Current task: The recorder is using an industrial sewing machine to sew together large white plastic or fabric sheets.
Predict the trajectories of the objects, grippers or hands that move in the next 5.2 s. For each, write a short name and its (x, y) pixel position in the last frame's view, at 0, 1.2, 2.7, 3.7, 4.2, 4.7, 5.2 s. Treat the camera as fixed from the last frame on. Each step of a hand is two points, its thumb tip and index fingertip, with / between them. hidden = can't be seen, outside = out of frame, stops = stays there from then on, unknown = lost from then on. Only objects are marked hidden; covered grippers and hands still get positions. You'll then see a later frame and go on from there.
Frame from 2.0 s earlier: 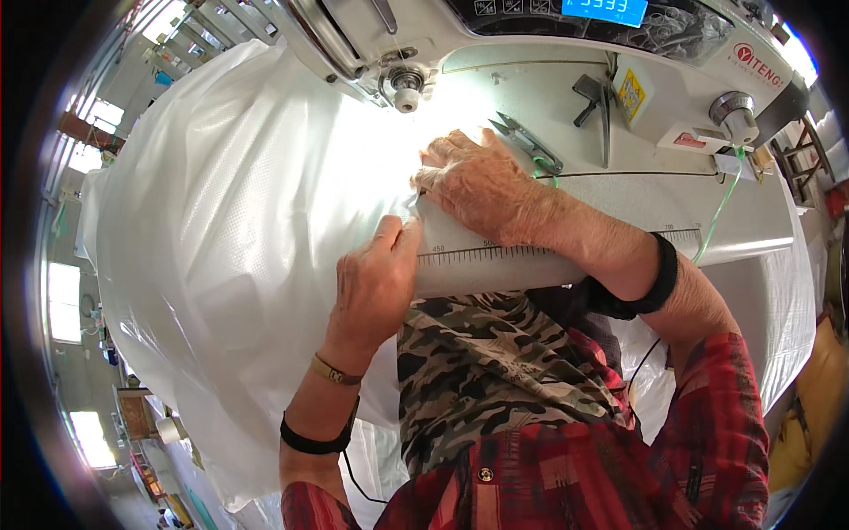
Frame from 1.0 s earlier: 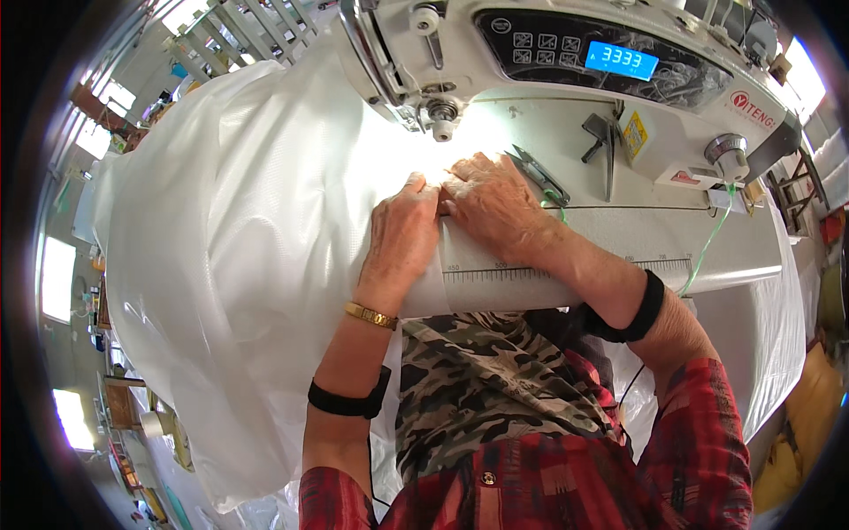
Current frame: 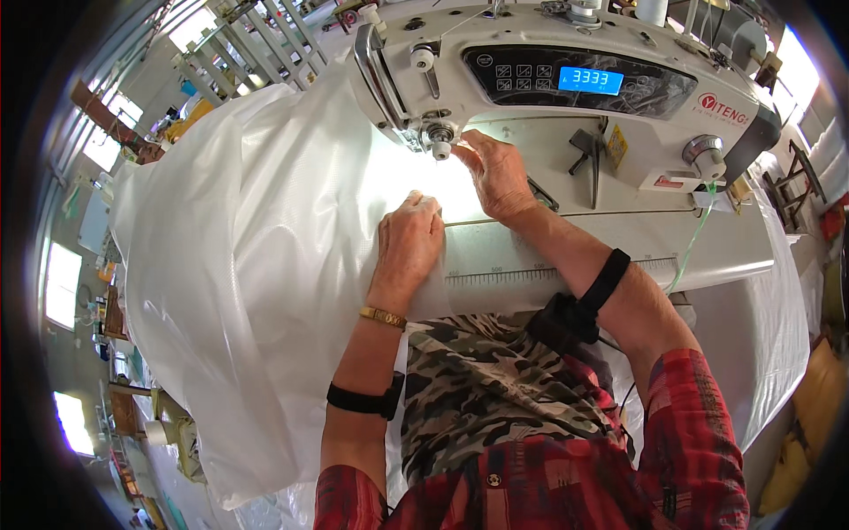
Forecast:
white woven plastic sack: (252, 272) (254, 286) (253, 292) (263, 307) (252, 424) outside hidden
black thread snips: (543, 193) (543, 193) (487, 189) (511, 193) stops
left hand: (433, 217)/(432, 214) (408, 186)/(403, 180) (398, 202)/(393, 197) (334, 377)/(328, 371) (266, 468)/(250, 457) unknown
right hand: (455, 153)/(461, 142) (526, 195)/(536, 167) (481, 201)/(493, 181) (325, 364)/(307, 312) (349, 354)/(326, 336) (381, 256)/(373, 232) (382, 244)/(377, 226)

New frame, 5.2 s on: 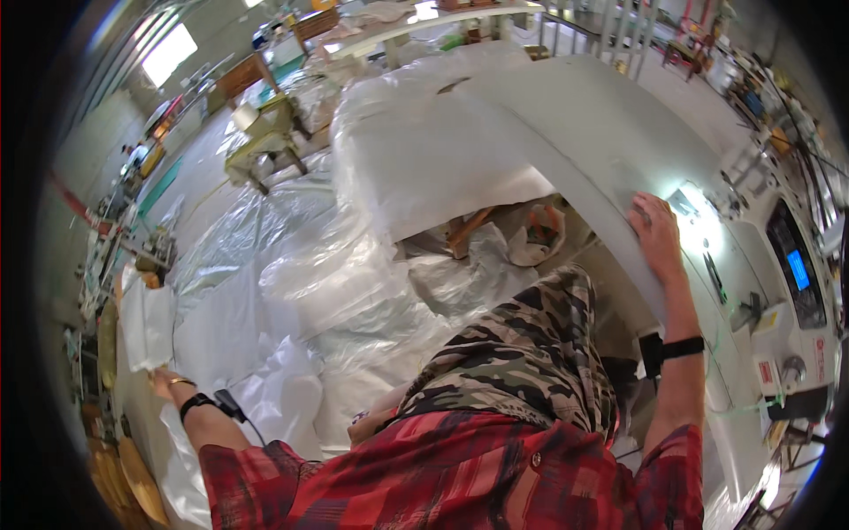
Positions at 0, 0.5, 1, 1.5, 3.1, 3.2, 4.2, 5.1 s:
white woven plastic sack: (431, 159) (431, 159) (434, 148) (438, 151) (481, 156) (482, 155) (600, 221) (673, 182)
left hand: (155, 373)/(152, 378) (391, 251)/(390, 247) (447, 215)/(444, 203) (446, 213)/(442, 207) (473, 268)/(479, 273) (482, 281)/(487, 285) (574, 190)/(617, 132) unknown
right hand: (632, 213)/(637, 202) (632, 216)/(641, 204) (638, 231)/(647, 214) (642, 231)/(649, 213) (505, 272)/(511, 228) (511, 262)/(526, 221) (646, 236)/(668, 204) (629, 420)/(636, 419)

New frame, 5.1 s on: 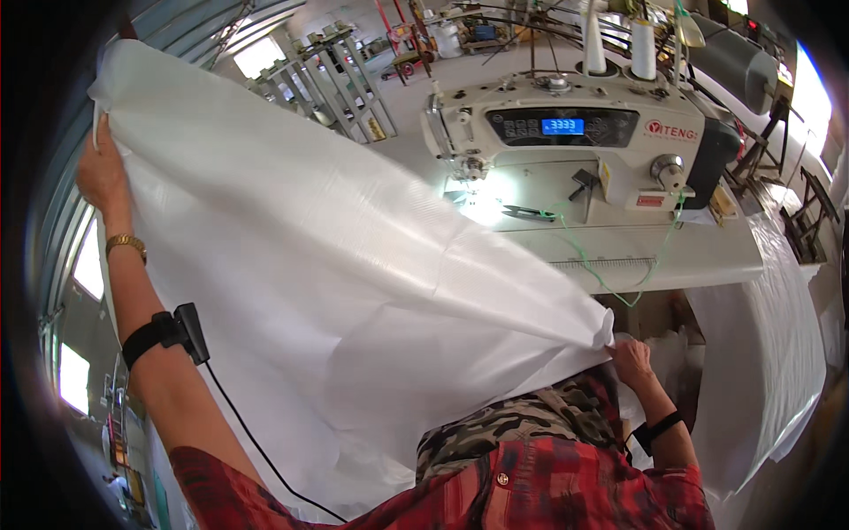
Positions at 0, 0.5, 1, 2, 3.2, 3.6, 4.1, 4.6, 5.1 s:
white woven plastic sack: (332, 278) (391, 317) (421, 336) (509, 351) (522, 305) stops
clear plastic liner bag: hidden (666, 364) (666, 364) (639, 420) (730, 337) (620, 232) (447, 303) (532, 338) (465, 294)
right hand: (607, 351)/(612, 345) (500, 269)/(523, 233) (549, 377)/(554, 396) (596, 409)/(607, 402) (795, 368)/(774, 321) (708, 355)/(749, 272) (635, 359)/(668, 295) (666, 320)/(665, 314) (639, 401)/(655, 304)

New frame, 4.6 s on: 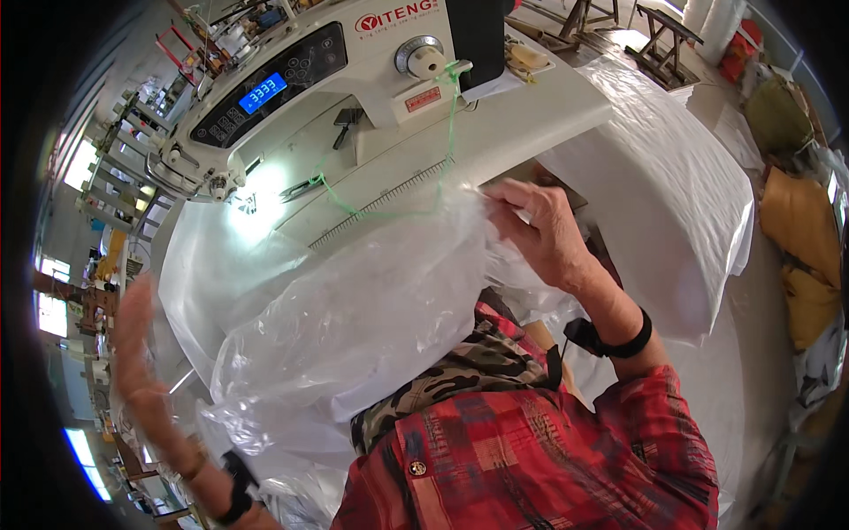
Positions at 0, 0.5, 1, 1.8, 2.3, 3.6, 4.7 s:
clear plastic liner bag: (352, 318) (279, 307) (305, 359) (213, 344) (276, 360) (257, 338) (240, 333)
left hand: (157, 372)/(135, 305) (158, 353)/(137, 328) unknown
right hand: (495, 219)/(492, 213) (492, 338)/(458, 215) (495, 296)/(482, 256) (459, 270)/(450, 243) (380, 236)/(399, 226) (406, 347)/(385, 313) (330, 244)/(332, 258)

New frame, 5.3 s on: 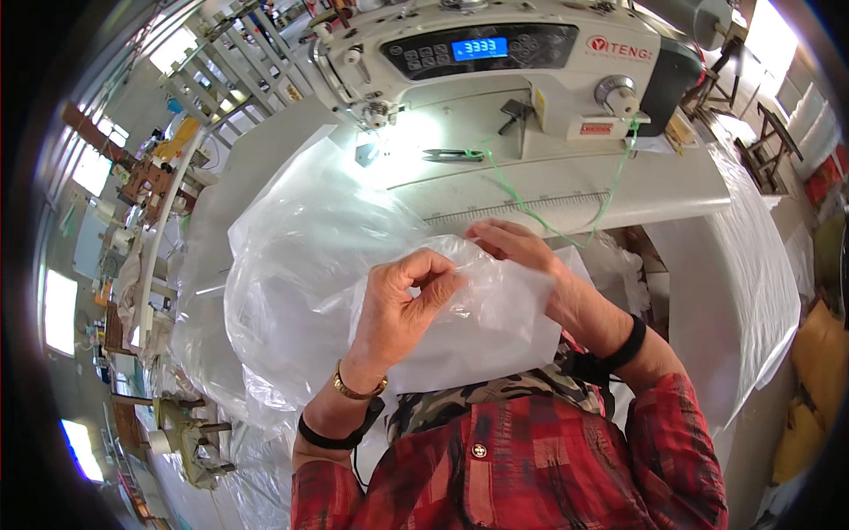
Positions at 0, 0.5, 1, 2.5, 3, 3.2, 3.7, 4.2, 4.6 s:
clear plastic liner bag: (332, 291) (331, 292) (330, 285) (378, 316) (298, 247) (363, 335) (362, 350) (352, 353) (351, 352)
left hand: (467, 278)/(452, 281) (447, 258)/(444, 280) (409, 238)/(410, 275) (341, 241)/(329, 203) (162, 282)/(155, 270) (264, 288)/(264, 276) (288, 298)/(286, 290) (271, 316)/(270, 300) (269, 316)/(269, 304)
right hand: (482, 222)/(468, 236) (536, 255)/(539, 257) (523, 266)/(532, 264) (547, 407)/(547, 397) (544, 378)/(548, 367) (537, 360)/(546, 354) (499, 360)/(492, 343) (431, 348)/(450, 343) (432, 319)/(424, 302)

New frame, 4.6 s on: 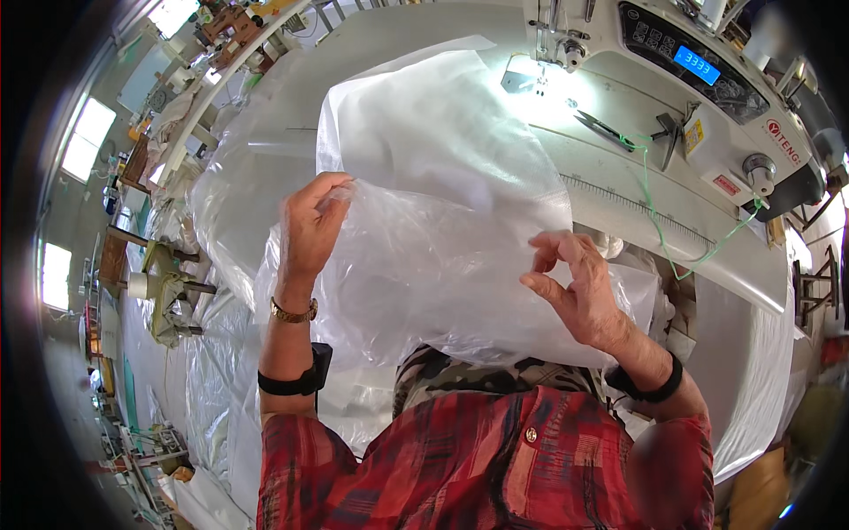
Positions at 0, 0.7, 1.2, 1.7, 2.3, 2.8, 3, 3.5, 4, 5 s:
clear plastic liner bag: (418, 272) (426, 270) (398, 263) (392, 265) (379, 290) (362, 306) (359, 304) (393, 277) (425, 208) (432, 186)
left hand: (341, 195)/(347, 182) (418, 312)/(443, 253) (466, 346)/(476, 344) (441, 357)/(443, 357) (267, 380)/(267, 383) (221, 349)/(223, 354) (237, 294)/(240, 285) (526, 154)/(520, 149) (465, 49)/(462, 58) (449, 77)/(443, 76)
right hand: (531, 277)/(536, 257) (527, 307)/(527, 301) (556, 294)/(562, 262) (528, 244)/(534, 241) (549, 138)/(552, 147) (548, 132)/(547, 135) (545, 136)/(542, 136) (565, 134)/(565, 107) (560, 178)/(551, 204) (510, 182)/(504, 169)

